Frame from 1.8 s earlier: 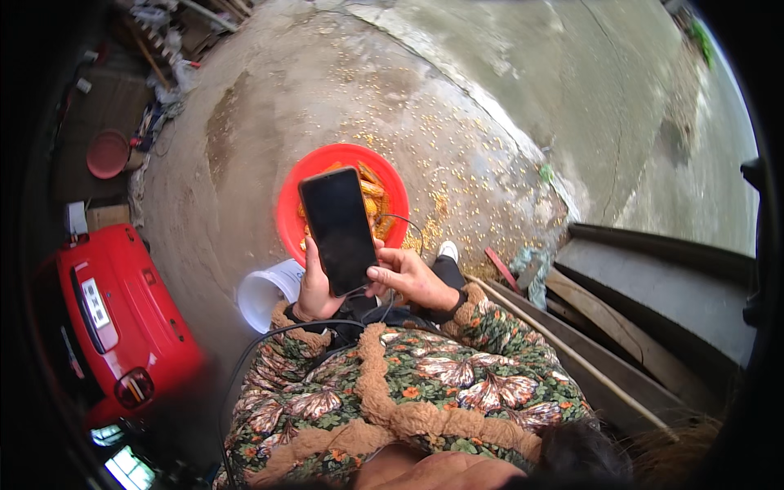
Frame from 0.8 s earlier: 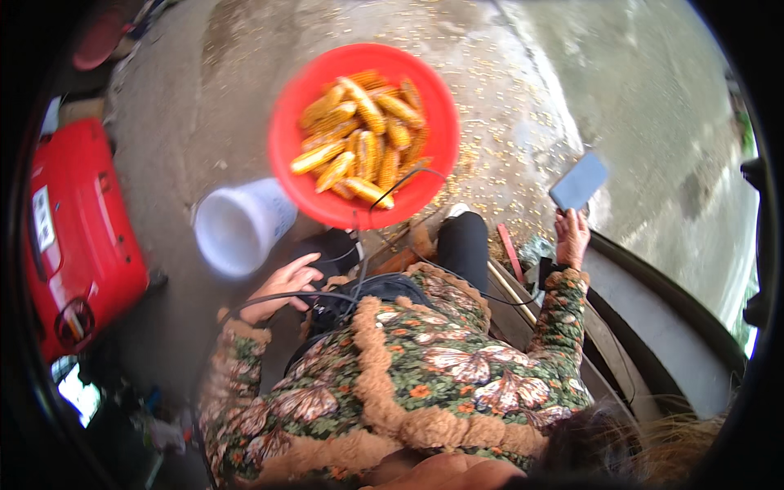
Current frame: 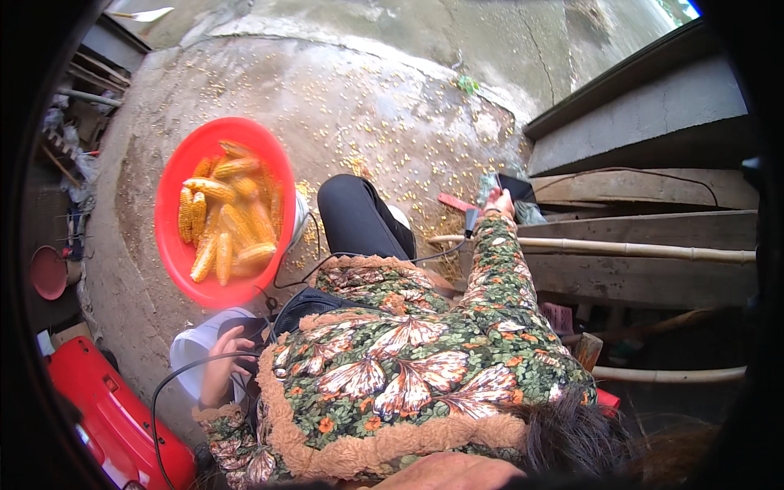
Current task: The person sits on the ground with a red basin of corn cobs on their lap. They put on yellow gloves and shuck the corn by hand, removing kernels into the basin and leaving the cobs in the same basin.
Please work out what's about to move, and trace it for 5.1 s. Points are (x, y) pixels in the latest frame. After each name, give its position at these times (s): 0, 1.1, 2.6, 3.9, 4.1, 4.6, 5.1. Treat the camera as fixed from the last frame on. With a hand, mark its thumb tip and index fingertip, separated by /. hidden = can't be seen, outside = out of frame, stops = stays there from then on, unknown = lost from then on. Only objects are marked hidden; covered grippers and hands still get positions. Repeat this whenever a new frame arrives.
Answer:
yellow corn cob: (254, 255) (254, 255) (254, 255) (254, 255) (254, 255) (255, 243) (187, 279)
left hand: (235, 341)/(240, 329) (139, 409)/(132, 375) (160, 457)/(149, 441) (187, 304)/(187, 290) (180, 300)/(179, 284) (245, 279)/(256, 269) (172, 276)/(177, 258)
right hand: (503, 187)/(500, 188) (505, 177)/(500, 175) (273, 466)/(263, 443) (227, 372)/(217, 361) (212, 250)/(212, 248) (264, 244)/(271, 230) (205, 283)/(202, 260)

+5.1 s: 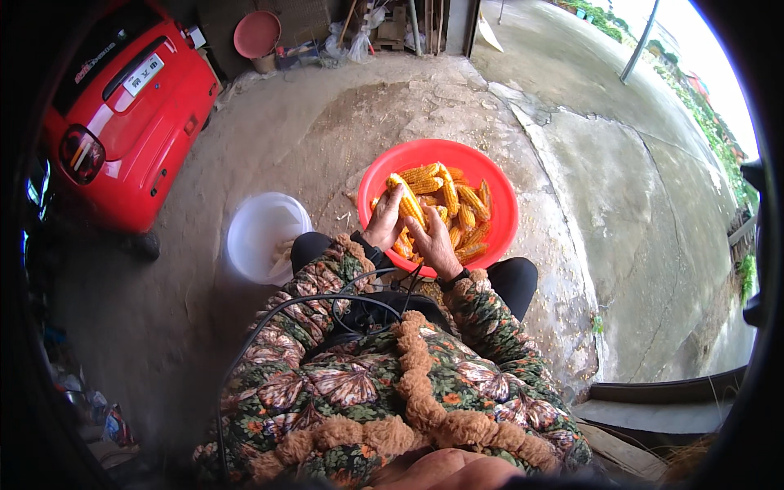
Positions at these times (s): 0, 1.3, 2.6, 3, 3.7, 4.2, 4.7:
yellow corn cob: (408, 202) (409, 210) (405, 215) (407, 220) (441, 234) (437, 235) (442, 241)
left hand: (397, 185)/(409, 184) (404, 192)/(408, 200) (398, 197)/(410, 201) (397, 198)/(403, 204) (340, 178)/(352, 175) (270, 271)/(281, 269) (333, 330)/(339, 321)
right hand: (409, 220)/(417, 209) (418, 205)/(406, 227) (414, 214)/(407, 231) (422, 215)/(408, 228) (444, 229)/(442, 236) (443, 244)/(451, 235) (464, 228)/(468, 220)

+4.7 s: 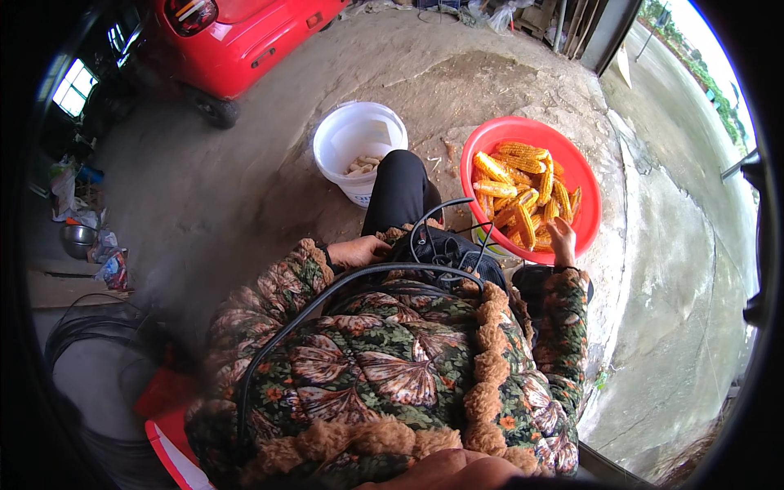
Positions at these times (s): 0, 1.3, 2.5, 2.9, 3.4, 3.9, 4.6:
left hand: (384, 263)/(393, 257) (375, 250)/(386, 255) (385, 249)/(393, 251) (380, 251)/(391, 250) (384, 245)/(395, 246) (381, 252)/(393, 251) (383, 241)/(392, 244)
right hand: (548, 224)/(553, 220) (516, 348)/(509, 340) (517, 329)/(518, 318) (536, 325)/(514, 333) (517, 351)/(503, 352) (509, 350)/(510, 335) (514, 353)/(511, 336)

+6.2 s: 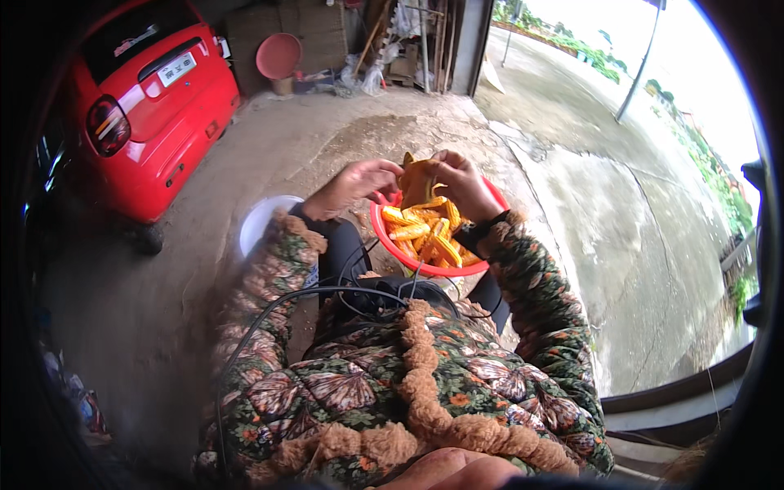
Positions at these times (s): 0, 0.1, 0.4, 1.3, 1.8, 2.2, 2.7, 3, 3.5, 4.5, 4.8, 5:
yellow work glove: (416, 181) (412, 178) (411, 198) (429, 176) (402, 168) (438, 154) (402, 176) (415, 158) (387, 169) (421, 174) stops
left hand: (377, 175)/(388, 176) (393, 176)/(402, 175) (403, 193)/(405, 193) (421, 198)/(420, 193) (432, 198)/(431, 194) (411, 189)/(413, 200) (398, 160)/(405, 169) (417, 187)/(416, 183) (417, 196)/(414, 195) (439, 218)/(434, 216) stops
right hand: (432, 163)/(432, 166) (421, 162)/(420, 167) (409, 192)/(407, 185) (436, 179)/(429, 175) (422, 186)/(407, 167) (462, 146)/(434, 129) (409, 202)/(399, 185) (424, 185)/(416, 178) (408, 200)/(401, 196) (442, 167)/(418, 158) (434, 156)/(396, 167) (439, 151)/(400, 145)

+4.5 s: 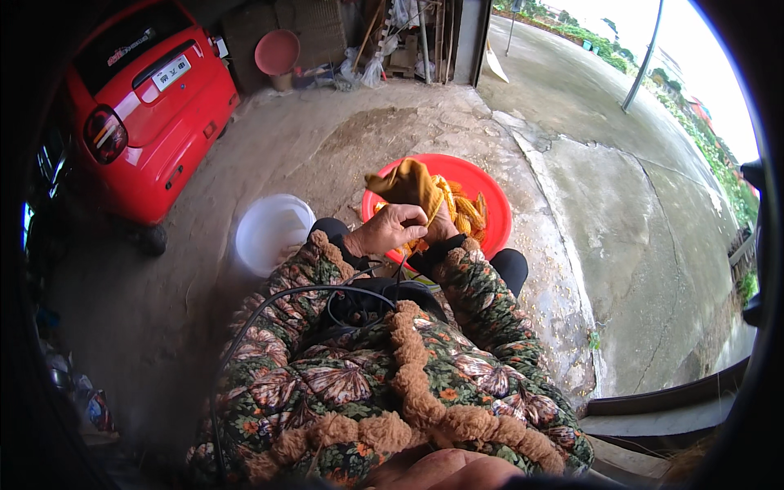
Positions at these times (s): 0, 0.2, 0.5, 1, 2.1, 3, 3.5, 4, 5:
yellow work glove: (407, 185) (403, 187) (406, 183) (422, 202) hidden hidden hidden hidden hidden
left hand: (426, 233)/(421, 231) (423, 231)/(420, 230) (423, 233)/(421, 232) (415, 215)/(409, 218) (396, 194)/(395, 191) (421, 226)/(418, 233) (423, 241)/(414, 241) (407, 212)/(404, 216) (422, 226)/(420, 224)
right hand: (430, 175)/(403, 167) (420, 164)/(378, 178) (423, 161)/(380, 155) (393, 210)/(386, 195) (440, 180)/(426, 167) (445, 186)/(430, 169) (428, 203)/(418, 183) (439, 185)/(424, 174) (456, 164)/(426, 150)

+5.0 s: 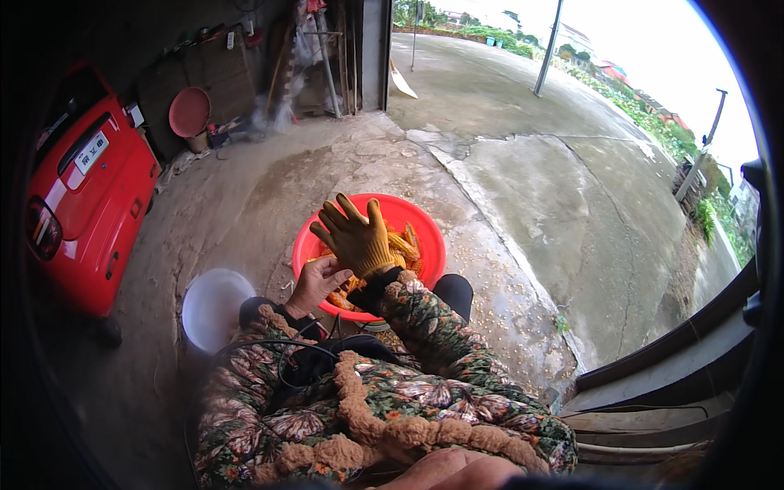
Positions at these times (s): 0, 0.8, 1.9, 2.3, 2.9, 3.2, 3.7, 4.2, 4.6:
left hand: (348, 270)/(347, 268) (363, 292)/(357, 296) (333, 254)/(336, 249) (339, 249)/(343, 250) (331, 245)/(343, 252) (331, 245)/(340, 251) (325, 249)/(337, 255) (334, 252)/(335, 253) (323, 254)/(324, 258)
right hand: (367, 203)/(337, 196) (357, 210)/(336, 210) (350, 274)/(345, 261) (346, 284)/(340, 265) (347, 279)/(340, 273) (347, 290)/(340, 275) (345, 290)/(340, 273) (347, 268)/(341, 280) (345, 273)/(344, 285)

